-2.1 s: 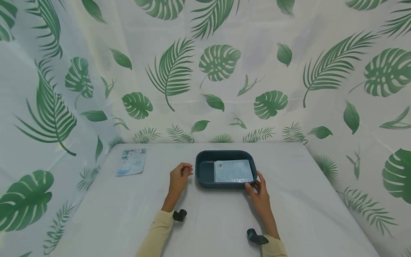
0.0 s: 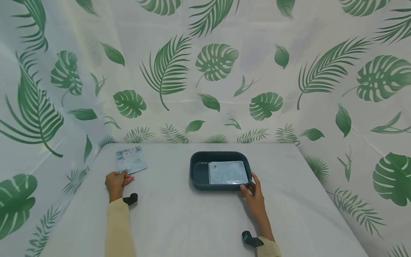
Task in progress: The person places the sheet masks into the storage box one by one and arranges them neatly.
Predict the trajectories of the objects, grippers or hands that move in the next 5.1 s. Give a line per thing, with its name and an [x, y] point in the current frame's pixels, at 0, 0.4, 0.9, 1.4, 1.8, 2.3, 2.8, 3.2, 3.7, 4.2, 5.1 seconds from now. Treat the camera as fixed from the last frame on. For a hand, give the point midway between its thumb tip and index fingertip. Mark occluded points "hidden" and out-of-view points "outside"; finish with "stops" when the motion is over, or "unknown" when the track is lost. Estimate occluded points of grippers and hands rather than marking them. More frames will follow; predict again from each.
floral sheet mask packet: [131, 161] [125, 165] [120, 166] [118, 168] [122, 169] [151, 164] [185, 161] [199, 163] [208, 169] [212, 171] [217, 170]
left hand: [133, 171] [122, 172] [111, 177] [114, 173] [119, 171] [149, 163] [180, 155] [195, 155] [205, 159] [206, 160] [210, 164]

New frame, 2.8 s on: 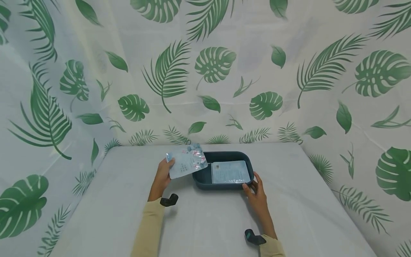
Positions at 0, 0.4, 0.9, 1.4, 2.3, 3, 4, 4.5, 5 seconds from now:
floral sheet mask packet: [187, 161] [203, 163] [215, 169] [221, 170] [220, 168] [217, 170] [219, 170] [225, 170] [227, 172]
left hand: [182, 156] [196, 156] [206, 159] [207, 160] [212, 164] [214, 173] [213, 175] [217, 175] [218, 175]

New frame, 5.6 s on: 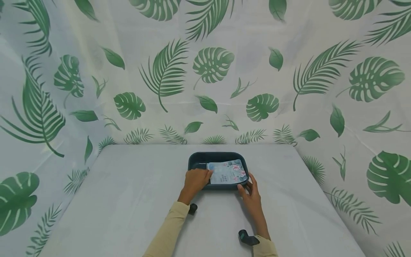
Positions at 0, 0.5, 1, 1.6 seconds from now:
dark teal storage box: [218, 171] [218, 171] [218, 170] [206, 158]
left hand: [215, 176] [217, 183] [206, 184] [196, 171]

